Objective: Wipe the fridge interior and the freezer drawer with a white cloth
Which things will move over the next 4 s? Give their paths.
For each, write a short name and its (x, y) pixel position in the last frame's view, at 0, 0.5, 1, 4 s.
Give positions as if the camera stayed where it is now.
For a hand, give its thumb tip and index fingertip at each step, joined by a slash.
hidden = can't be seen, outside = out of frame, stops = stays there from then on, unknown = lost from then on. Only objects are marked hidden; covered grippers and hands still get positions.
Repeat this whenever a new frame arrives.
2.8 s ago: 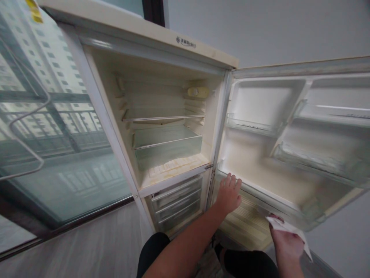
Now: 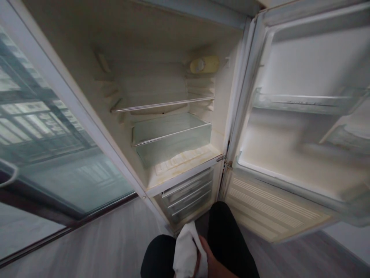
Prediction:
large white fridge door: (309, 120) (309, 120) (309, 120) (189, 84)

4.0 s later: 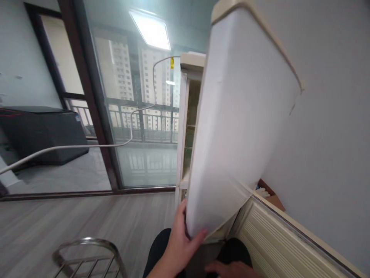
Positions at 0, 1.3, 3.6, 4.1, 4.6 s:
white cloth: hidden (219, 274) hidden hidden outside
large white fridge door: (240, 124) (220, 126) stops
white plastic freezer drawer: (211, 195) (211, 195) (212, 197) (212, 200) (213, 215)
left hand: (202, 230)/(187, 200) (214, 269)/(209, 246) (212, 194)/(211, 195) (211, 198)/(212, 199) (211, 233)/(212, 234)
right hand: outside/(205, 271) (222, 270)/(217, 260) unknown

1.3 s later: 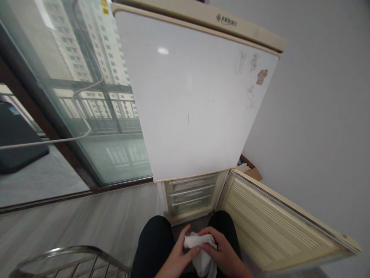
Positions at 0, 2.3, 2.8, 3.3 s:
white cloth: (202, 251) hidden hidden (231, 247)
white plastic freezer drawer: (194, 185) (197, 180) (198, 182) (199, 196)
left hand: (197, 248)/(193, 227) (194, 178)/(195, 179) (194, 182)/(195, 183) (197, 213)/(197, 214)

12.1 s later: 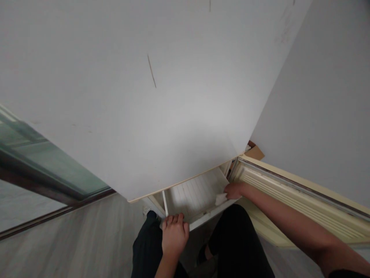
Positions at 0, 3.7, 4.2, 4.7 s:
white cloth: (221, 198) hidden (170, 200) (208, 223)
white plastic freezer drawer: (195, 199) (202, 196) stops
left hand: (182, 222)/(184, 219) (180, 220)/(178, 206) (183, 221)/(183, 216) (184, 222)/(184, 219)

